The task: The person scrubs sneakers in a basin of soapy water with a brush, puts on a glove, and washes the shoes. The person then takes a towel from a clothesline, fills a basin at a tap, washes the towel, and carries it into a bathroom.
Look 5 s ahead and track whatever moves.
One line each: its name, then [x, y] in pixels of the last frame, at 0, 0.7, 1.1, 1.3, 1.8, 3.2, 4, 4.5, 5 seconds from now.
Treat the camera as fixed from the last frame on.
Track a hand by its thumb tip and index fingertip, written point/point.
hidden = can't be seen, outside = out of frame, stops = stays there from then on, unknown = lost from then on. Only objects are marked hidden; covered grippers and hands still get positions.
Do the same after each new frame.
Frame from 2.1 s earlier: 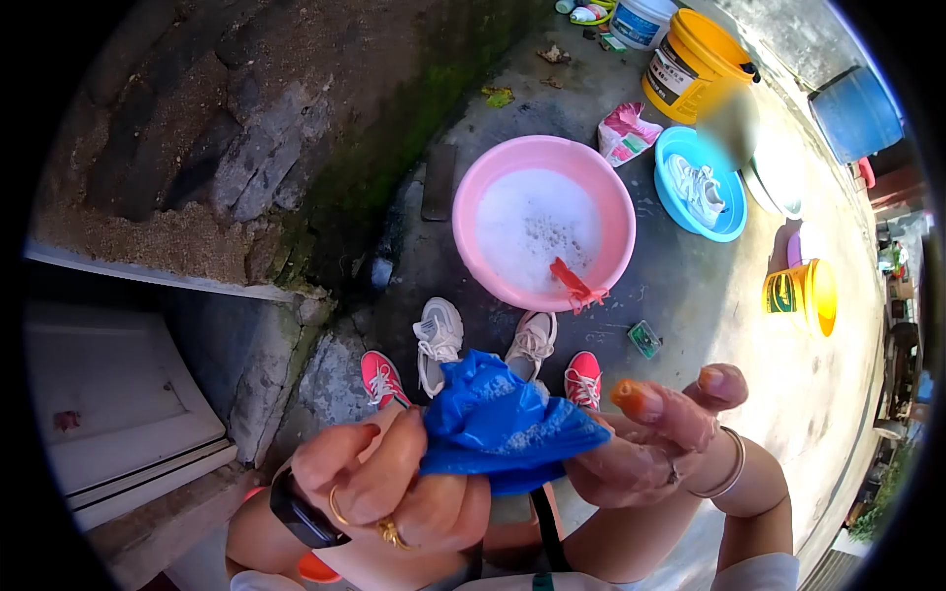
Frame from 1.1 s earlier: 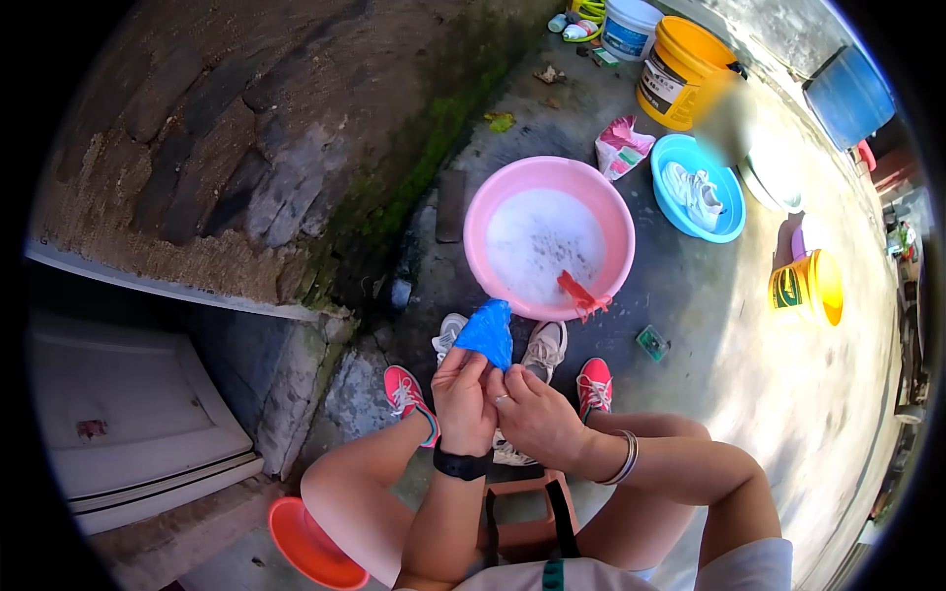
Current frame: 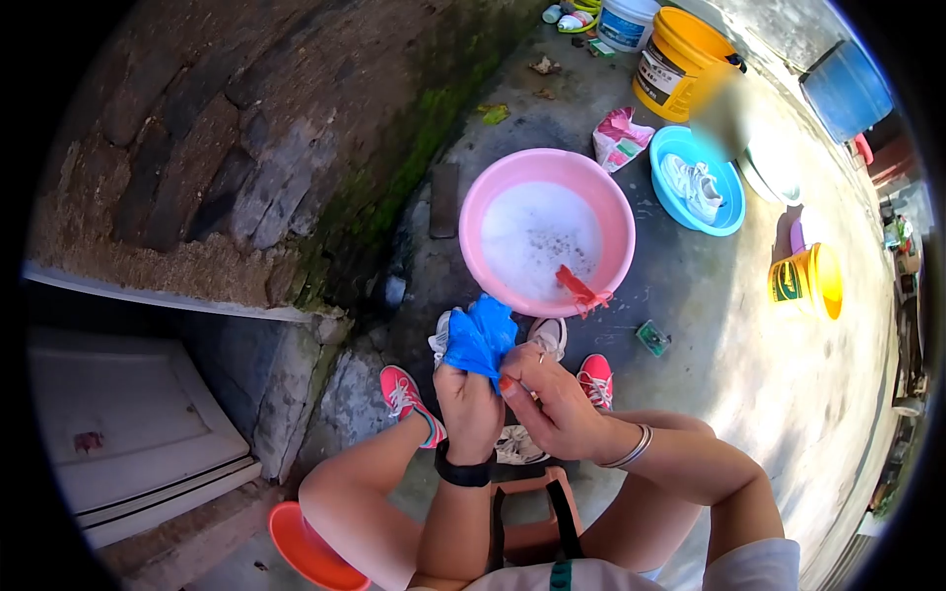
blue rubber glove: [480, 338] [507, 340] [489, 350] [470, 351] [462, 342] [472, 365] [472, 342] [467, 343] [451, 346]
left hand: [475, 339]/[494, 328] [501, 355]/[519, 344] [478, 363]/[495, 359] [467, 360]/[474, 344] [433, 337]/[451, 320] [442, 352]/[485, 322] [458, 345]/[476, 324] [443, 338]/[465, 323] [400, 329]/[445, 289]
right hand: [506, 392]/[503, 380] [520, 387]/[531, 386] [507, 412]/[518, 405] [495, 422]/[503, 405] [485, 415]/[495, 385] [532, 341]/[520, 336] [495, 413]/[490, 386] [488, 425]/[495, 413] [478, 438]/[488, 422]

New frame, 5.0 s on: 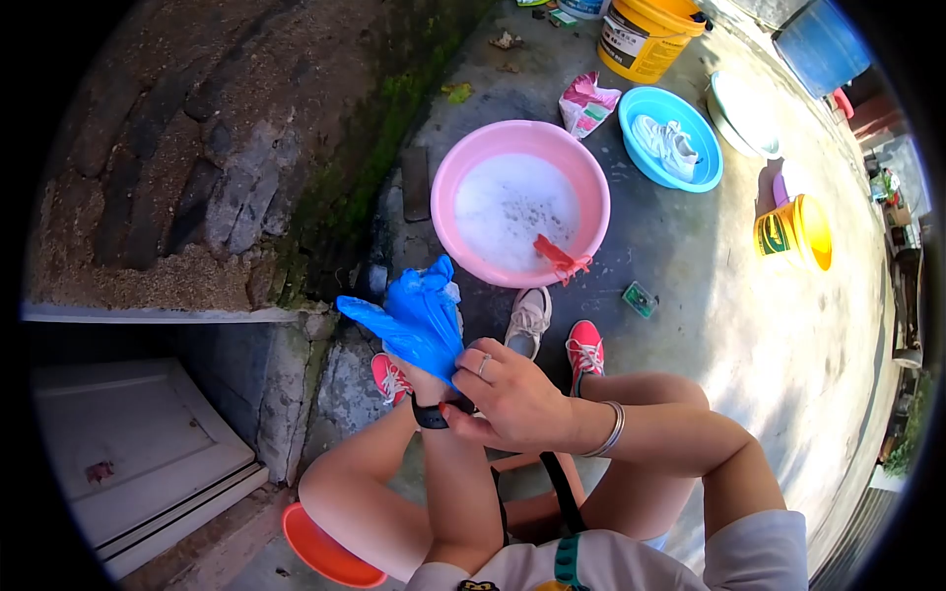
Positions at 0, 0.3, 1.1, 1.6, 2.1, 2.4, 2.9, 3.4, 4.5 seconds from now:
blue rubber glove: [417, 321] [444, 328] [446, 365] [453, 372] [445, 398] [445, 399] [442, 400] [442, 389] [443, 375]
left hand: [368, 310]/[406, 265] [363, 309]/[449, 244] [389, 339]/[439, 292] [402, 343]/[477, 300] [415, 383]/[472, 340] [409, 393]/[456, 361] [410, 398]/[448, 371] [400, 367]/[459, 318] [384, 351]/[443, 293]
right hand: [453, 411]/[461, 394] [473, 375]/[475, 355] [492, 334]/[487, 327] [516, 356]/[513, 345] [508, 346]/[512, 335] [508, 341]/[511, 329] [507, 339]/[506, 327] [495, 337]/[495, 329] [495, 347]/[494, 334]

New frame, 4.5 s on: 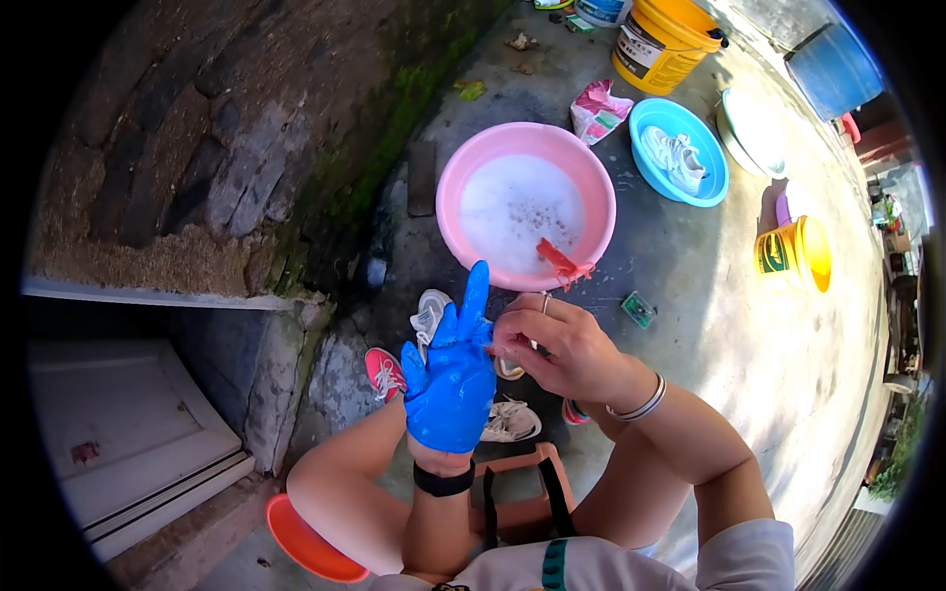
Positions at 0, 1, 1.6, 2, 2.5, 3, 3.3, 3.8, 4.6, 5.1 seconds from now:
blue rubber glove: [451, 377] [427, 361] [436, 296] [451, 298] [441, 289] [445, 335] [429, 361] [455, 371] [427, 356] [451, 362]
left hand: [391, 348]/[454, 292] [344, 330]/[433, 258] [442, 276]/[428, 233] [456, 278]/[457, 243] [396, 241]/[429, 198] [384, 275]/[462, 226] [388, 306]/[443, 257] [479, 318]/[482, 270] [381, 317]/[399, 254] [420, 316]/[465, 259]
right hand: [505, 351]/[505, 337] [509, 335]/[512, 318] [476, 367]/[477, 327] [486, 361]/[481, 340] [490, 339]/[496, 320] [517, 298]/[518, 280] [541, 272]/[546, 263] [517, 304]/[524, 300] [468, 410]/[469, 378] [514, 315]/[511, 301]

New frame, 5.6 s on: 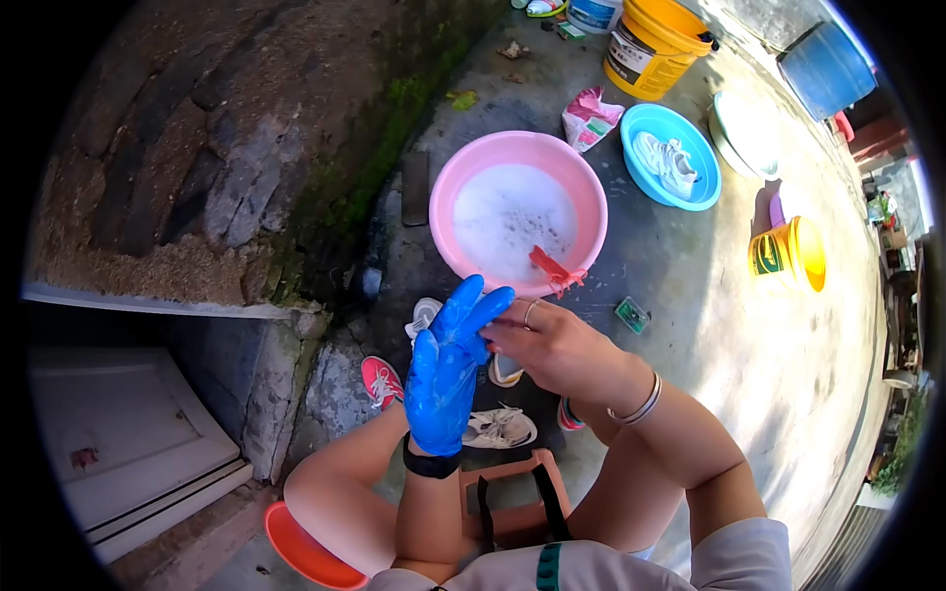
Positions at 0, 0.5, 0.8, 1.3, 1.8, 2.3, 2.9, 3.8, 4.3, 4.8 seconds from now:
red scrubbing brush: [550, 266] [550, 266] [550, 266] [550, 266] [550, 266] [550, 266] [550, 266] [550, 266] [550, 266] [531, 250]
blue rubber glove: [445, 372] [459, 395] [400, 413] [431, 408] [429, 409] [405, 356] [423, 329] [473, 317] [372, 293] [446, 391]
left hand: [424, 330]/[472, 282] [426, 361]/[464, 306] [384, 375]/[401, 325] [402, 374]/[439, 321] [398, 373]/[446, 323] [351, 326]/[375, 278] [389, 278]/[395, 240] [383, 301]/[425, 227] [360, 252]/[372, 241] [439, 360]/[439, 359]
right hand: [505, 356]/[492, 337] [521, 329]/[524, 307] [556, 286]/[555, 270] [482, 365]/[489, 351] [488, 332]/[487, 342] [448, 423]/[442, 389] [460, 401]/[458, 395] [443, 379]/[437, 346] [512, 281]/[521, 269] [536, 263]/[542, 249]

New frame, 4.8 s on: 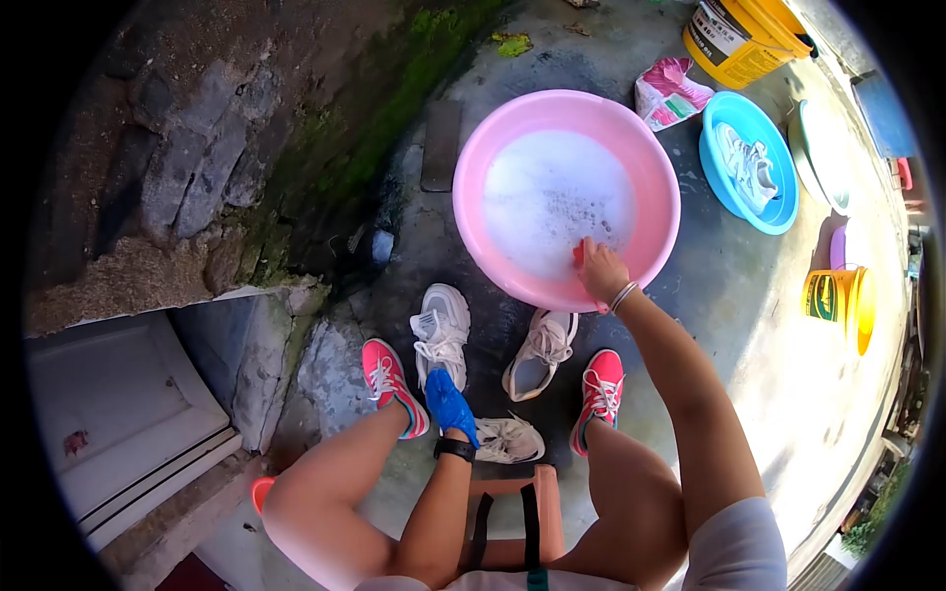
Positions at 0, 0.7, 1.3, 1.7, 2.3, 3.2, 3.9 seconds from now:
red scrubbing brush: [581, 256] [583, 189] [577, 185] [581, 167] [527, 146] [563, 152] [589, 191]
white chunky sneaker: [442, 337] [432, 311] [535, 221] [525, 187] [504, 192] [515, 197] [446, 186]
blue rubber glove: [449, 405] [408, 370] [467, 252] [471, 240] [466, 245] [448, 246] [443, 261]
left hand: [445, 369]/[446, 364] [402, 321]/[422, 304] [485, 199]/[509, 196] [481, 181]/[504, 176] [477, 188]/[491, 171] [451, 186]/[472, 179] [473, 215]/[476, 219]
right hand: [582, 267]/[591, 249] [596, 228]/[601, 208] [551, 237]/[551, 204] [569, 205]/[573, 184] [521, 219]/[522, 188] [542, 202]/[544, 184] [571, 228]/[578, 212]

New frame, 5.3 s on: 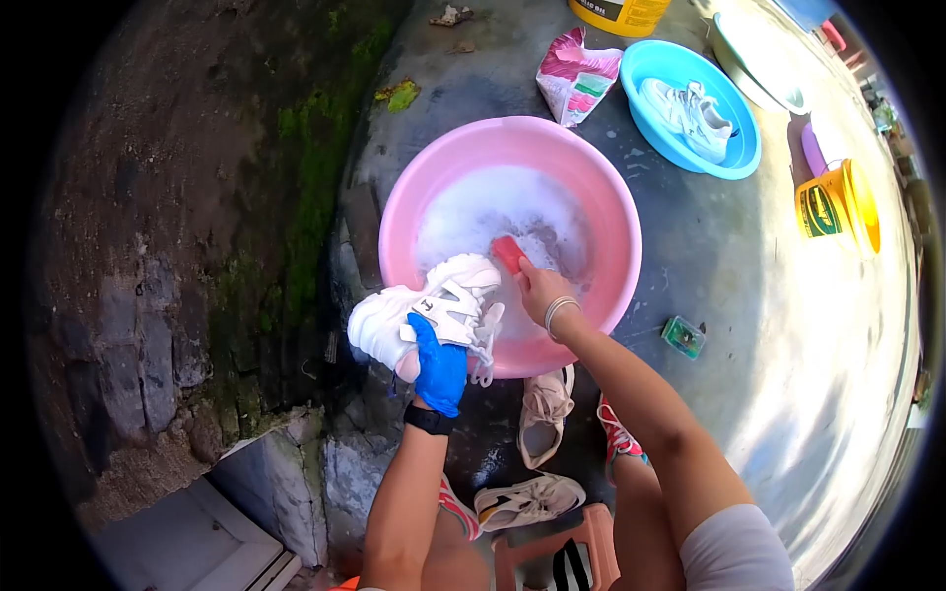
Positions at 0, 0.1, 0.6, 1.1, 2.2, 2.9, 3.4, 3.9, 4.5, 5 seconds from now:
red scrubbing brush: [511, 257] [555, 251] [474, 276] [490, 285] [483, 253] [535, 262] [485, 266] [481, 284] [500, 244] [543, 267]
white chunky sneaker: [429, 313] [427, 309] [416, 314] [431, 309] [435, 286] [457, 306] [459, 310] [471, 309] [475, 302] [507, 273]
blue rubber glove: [439, 369] [437, 368] [428, 365] [440, 370] [418, 349] [409, 353] [417, 355] [435, 359] [456, 359] [509, 369]
left hand: [411, 314]/[447, 289] [409, 315]/[444, 288] [396, 308]/[438, 284] [421, 315]/[445, 305] [385, 295]/[419, 272] [454, 323]/[449, 310] [456, 325]/[445, 307] [476, 335]/[467, 320] [493, 335]/[471, 302] [539, 353]/[544, 333]
right hand: [520, 278]/[521, 263] [548, 256]/[549, 249] [489, 321]/[484, 290] [499, 305]/[496, 287] [502, 287]/[494, 257] [537, 271]/[537, 255] [508, 279]/[502, 277] [504, 296]/[498, 290] [520, 258]/[514, 254] [521, 303]/[530, 257]

